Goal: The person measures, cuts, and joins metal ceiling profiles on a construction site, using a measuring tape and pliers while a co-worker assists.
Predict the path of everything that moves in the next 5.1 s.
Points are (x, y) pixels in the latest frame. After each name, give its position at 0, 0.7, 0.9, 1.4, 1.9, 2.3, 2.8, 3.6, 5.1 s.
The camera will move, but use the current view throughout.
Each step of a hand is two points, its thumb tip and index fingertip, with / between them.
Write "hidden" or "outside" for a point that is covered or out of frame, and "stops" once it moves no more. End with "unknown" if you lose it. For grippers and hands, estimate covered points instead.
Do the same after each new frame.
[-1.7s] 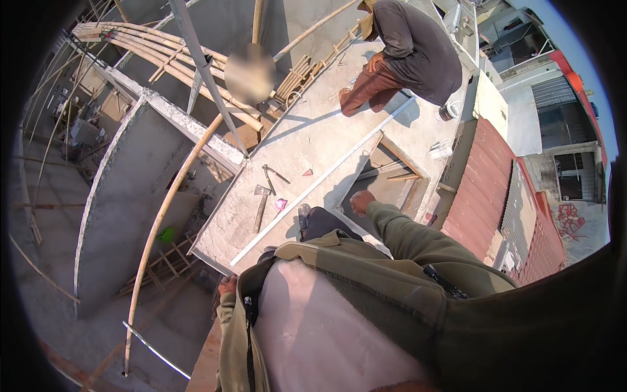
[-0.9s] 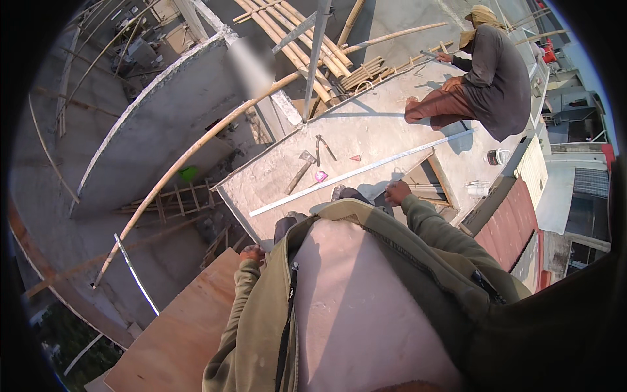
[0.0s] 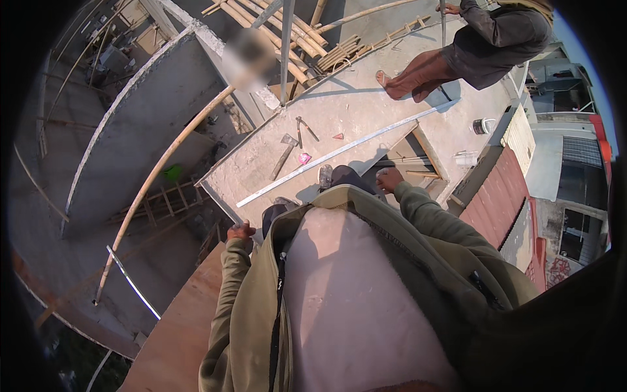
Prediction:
metal pincer pliers: (303, 128) (303, 128) (303, 128) (303, 128) (303, 128) (323, 121) (344, 143) hidden (301, 322)
left hand: (253, 224)/(247, 225) (309, 230)/(304, 231) (338, 220)/(329, 228) (341, 226)/(320, 227) (322, 230)/(306, 226) (317, 220)/(299, 219) (321, 224)/(305, 226) (385, 243)/(389, 243) (396, 293)/(392, 292)
right hand: (374, 179)/(373, 177) (373, 130)/(374, 134) (376, 123)/(378, 126) (337, 159)/(339, 160) (302, 134)/(315, 123) (318, 131)/(321, 121) (345, 149)/(347, 145) (279, 158)/(281, 158) (317, 321)/(317, 316)

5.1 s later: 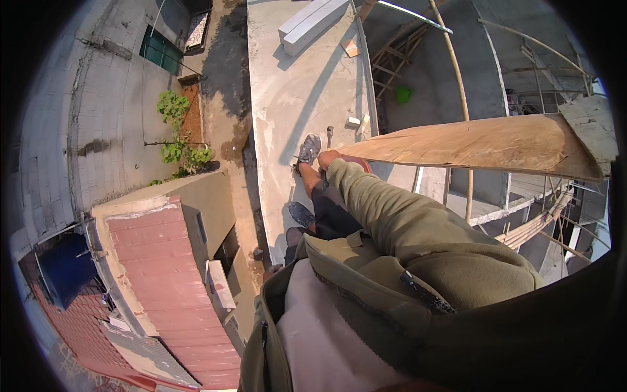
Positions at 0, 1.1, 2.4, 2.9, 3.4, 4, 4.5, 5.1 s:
metal pincer pliers: (329, 143) (383, 102) outside outside outside outside outside (348, 22)
left hand: (281, 268)/(276, 261) (222, 139)/(221, 144) outside outside outside outside outside outside
right hand: (316, 162)/(317, 164) (374, 98)/(374, 105) outside outside outside outside outside outside/(343, 4)

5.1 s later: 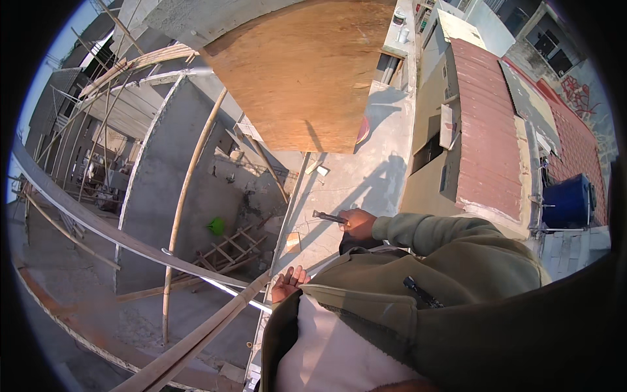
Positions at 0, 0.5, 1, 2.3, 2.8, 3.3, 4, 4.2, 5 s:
metal pincer pliers: (333, 219) (429, 113) (413, 75) (372, 31) (357, 20) outside outside outside outside
thin tie wire: hidden hidden hidden (348, 31) (316, 15) (288, 4) outside outside hidden
left hand: (280, 273)/(291, 268) (277, 148)/(287, 146) (317, 106)/(324, 111) (367, 108)/(366, 112) (328, 20)/(330, 20) (294, 2)/(299, 3) (269, 43)/(269, 45) (268, 51)/(267, 54) (282, 75)/(282, 82)
right hand: (340, 228)/(345, 224) (419, 112)/(419, 115) (405, 76)/(404, 78) (379, 33)/(378, 34) (365, 20)/(364, 21) outside outside outside outside

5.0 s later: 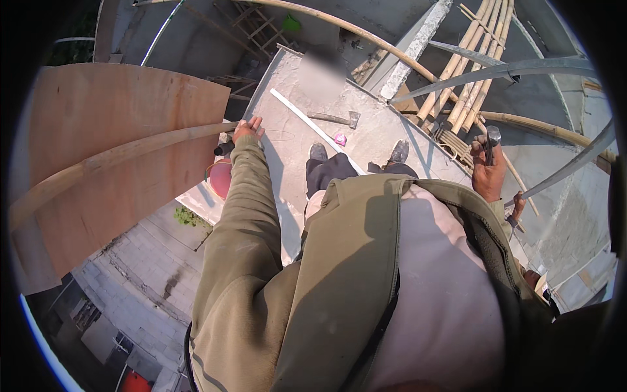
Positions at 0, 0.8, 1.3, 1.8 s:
metal pincer pliers: (491, 147) (463, 104) (445, 116) (455, 38)
thin tie wire: hidden (429, 119) (417, 136) hidden
left hand: (241, 119)/(242, 118) (353, 88)/(362, 82) (370, 5)/(383, 1) (418, 54)/(433, 50)
right hand: (480, 147)/(477, 137) (445, 117)/(446, 117) (430, 134)/(428, 130) (472, 63)/(472, 49)

